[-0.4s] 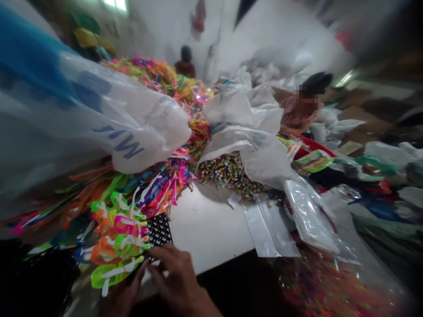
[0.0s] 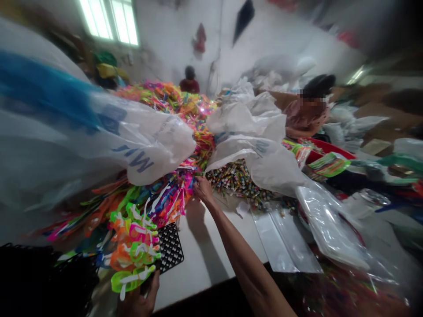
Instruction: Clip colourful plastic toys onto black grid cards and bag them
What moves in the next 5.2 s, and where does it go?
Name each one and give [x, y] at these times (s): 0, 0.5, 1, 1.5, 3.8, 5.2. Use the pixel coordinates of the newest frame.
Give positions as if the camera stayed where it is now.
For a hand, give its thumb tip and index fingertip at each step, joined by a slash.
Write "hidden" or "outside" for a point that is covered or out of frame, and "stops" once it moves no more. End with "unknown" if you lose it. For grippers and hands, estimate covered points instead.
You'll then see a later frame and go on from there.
black grid card: [165, 248] [166, 249] [165, 249] [165, 248] [172, 267] [172, 267]
lime green plastic toy: [132, 279] [133, 277] [135, 272] [134, 277] [124, 308] [124, 308]
blue plastic toy: [196, 183] [217, 193] [200, 221] [200, 229] [148, 295] [148, 295]
pink plastic toy: hidden hidden hidden hidden [193, 201] [187, 218]
left hand: [136, 288]/[151, 273] [142, 282]/[152, 270] [146, 277]/[153, 269] [148, 280]/[153, 269] [147, 232]/[150, 210] [131, 241]/[135, 216]
right hand: [196, 184]/[194, 179] [219, 192]/[217, 196] [199, 231]/[207, 232] [207, 255]/[207, 257] [192, 207]/[193, 192] [189, 246]/[188, 249]

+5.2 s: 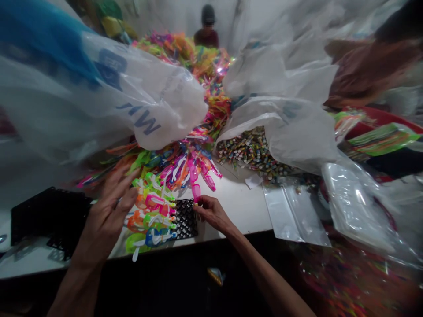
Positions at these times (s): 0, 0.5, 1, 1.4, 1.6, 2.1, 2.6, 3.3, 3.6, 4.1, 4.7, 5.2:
pink plastic toy: [194, 182] [180, 210] [176, 198] [176, 205] [186, 200] [189, 207] [189, 206] [177, 209] [185, 205] [171, 200] stops
pink plastic toy: hidden hidden hidden hidden hidden hidden hidden [198, 174] [198, 174] [199, 176] [208, 180] [202, 184]
left hand: [136, 191]/[140, 172] [160, 226]/[160, 206] [128, 216]/[140, 192] [154, 204]/[158, 181] [155, 231]/[160, 203] [151, 226]/[167, 209] [154, 225]/[169, 205] [154, 223]/[169, 203] [153, 223]/[169, 203] [156, 212]/[164, 187] [155, 211]/[161, 183] [156, 208]/[161, 181]
right hand: [195, 206]/[194, 208] [191, 222]/[191, 218] [191, 207]/[188, 204] [191, 208]/[188, 205] [190, 214]/[188, 213] [188, 225]/[185, 224] [188, 224]/[184, 222] [187, 222]/[184, 221] [190, 218]/[188, 217] [186, 200]/[186, 200] [188, 202]/[193, 206] [187, 207]/[192, 211]

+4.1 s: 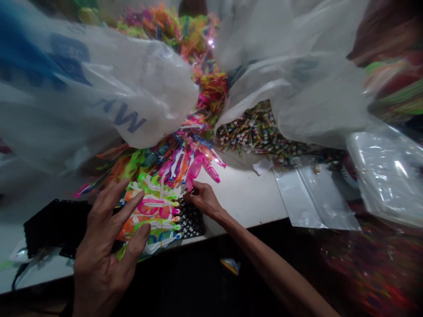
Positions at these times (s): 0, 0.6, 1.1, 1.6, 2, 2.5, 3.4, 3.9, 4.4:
pink plastic toy: [194, 171] [203, 175] [198, 180] [163, 198] hidden hidden hidden hidden hidden
dark blue plastic toy: hidden hidden hidden [193, 138] [194, 132] [179, 163] hidden hidden hidden
pink plastic toy: [211, 169] [211, 169] [211, 169] [211, 169] [211, 169] [211, 169] [208, 179] [203, 193] [203, 172]
left hand: [144, 221]/[147, 193] [146, 218]/[148, 186] [146, 215]/[148, 184] [156, 215]/[164, 188] [154, 211]/[160, 185] [154, 210]/[162, 184] [156, 208]/[161, 178] stops
right hand: [188, 196]/[188, 196] [189, 199]/[196, 203] [189, 204]/[195, 207] [185, 208]/[181, 206] [199, 147]/[192, 148] [186, 191]/[188, 193] [214, 182]/[211, 169] [207, 171]/[204, 172] [203, 190]/[205, 193]

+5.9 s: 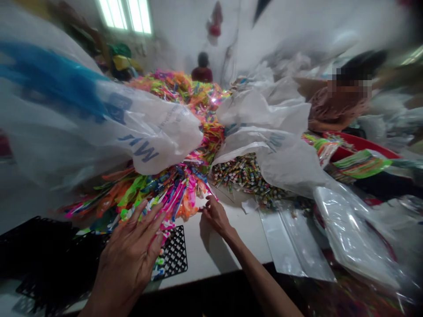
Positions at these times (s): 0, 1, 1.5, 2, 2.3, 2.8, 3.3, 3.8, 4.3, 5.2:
orange plastic toy: [190, 206] [201, 222] [233, 191] [198, 191] [199, 203] [171, 217] [165, 229] hidden hidden hidden
orange plastic toy: hidden hidden [200, 222] [200, 222] [200, 222] [200, 222] [200, 222] [198, 230] [208, 234] [169, 213]
orange and white plastic toy: hidden hidden [223, 227] [223, 227] [223, 227] [223, 227] [223, 227] [223, 227] [222, 215] [222, 240]
left hand: [159, 238]/[167, 212] [161, 238]/[168, 213] [161, 238]/[169, 213] [160, 238]/[169, 213] [161, 238]/[168, 213] [166, 236]/[170, 208] [166, 236]/[170, 208] [167, 228]/[171, 206] [153, 247]/[161, 217] [158, 233]/[164, 208]
right hand: [205, 209]/[203, 201] [218, 246]/[220, 243] [209, 221]/[211, 218] [179, 205]/[179, 207] [182, 222]/[183, 223] [182, 224]/[179, 225] [181, 228]/[177, 228] [202, 238]/[206, 235] [222, 240]/[225, 246] [191, 230]/[192, 217]

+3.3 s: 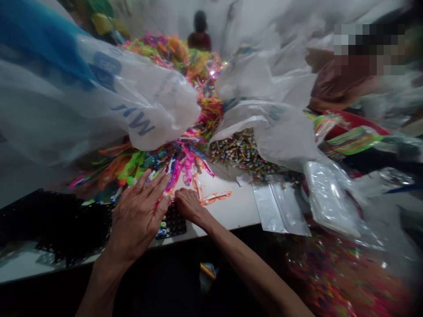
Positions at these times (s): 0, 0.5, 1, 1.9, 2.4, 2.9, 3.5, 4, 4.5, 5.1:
orange plastic toy: [198, 189] [197, 196] [207, 200] [169, 185] stops
orange and white plastic toy: [218, 197] [218, 197] [219, 187] [218, 208] [221, 180] [231, 185] stops
pink plastic toy: hidden hidden hidden [203, 166] [203, 166] [201, 178] [190, 206] [191, 185] [163, 185] hidden
pink plastic toy: hidden hidden [188, 172] [188, 172] [188, 172] [188, 172] [188, 172] [188, 172] [188, 172] [190, 185]
left hand: [168, 198]/[171, 176] [168, 192]/[172, 175] [158, 206]/[162, 183] [161, 195]/[165, 176] [159, 197]/[165, 177] [160, 197]/[165, 177] [160, 195]/[165, 178] [158, 194]/[163, 175] stops
right hand: [181, 199]/[178, 199] [201, 206]/[205, 204] [219, 207]/[221, 212] [190, 199]/[191, 189] [227, 178]/[225, 178] [198, 176]/[202, 167] [209, 194]/[204, 197] [180, 200]/[179, 198] [176, 202]/[173, 197] [197, 191]/[197, 181]

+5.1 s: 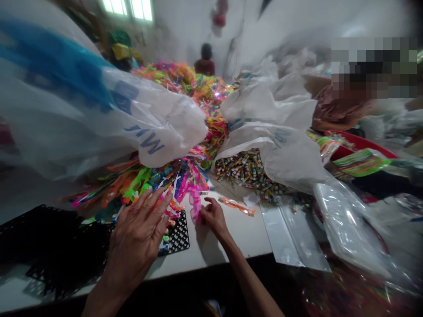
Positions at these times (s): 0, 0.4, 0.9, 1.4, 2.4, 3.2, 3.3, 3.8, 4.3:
orange and white plastic toy: [237, 206] [237, 206] [237, 206] [237, 206] [237, 206] [237, 206] [237, 206] [237, 206] [229, 197]
pink plastic toy: [195, 204] [198, 219] [213, 205] [167, 205] hidden hidden hidden hidden hidden
pink and white plastic toy: hidden [201, 198] [205, 206] [205, 206] [185, 200] [169, 205] stops
small LED battery module: hidden hidden [224, 224] [224, 224] hidden hidden hidden [212, 221] [210, 227]
left hand: [165, 218]/[172, 195] [167, 217]/[173, 195] [167, 217]/[172, 194] [170, 218]/[176, 195] [165, 214]/[173, 194] [168, 212]/[172, 191] [168, 216]/[169, 193] [216, 221]/[213, 214] [210, 230]/[213, 223]
right hand: [201, 212]/[201, 200] [209, 196]/[206, 200] [195, 220]/[194, 226] [176, 225]/[174, 206] [196, 217]/[199, 218] [185, 215]/[182, 213] [194, 215]/[191, 209] [214, 228]/[211, 227] [228, 203]/[225, 201]

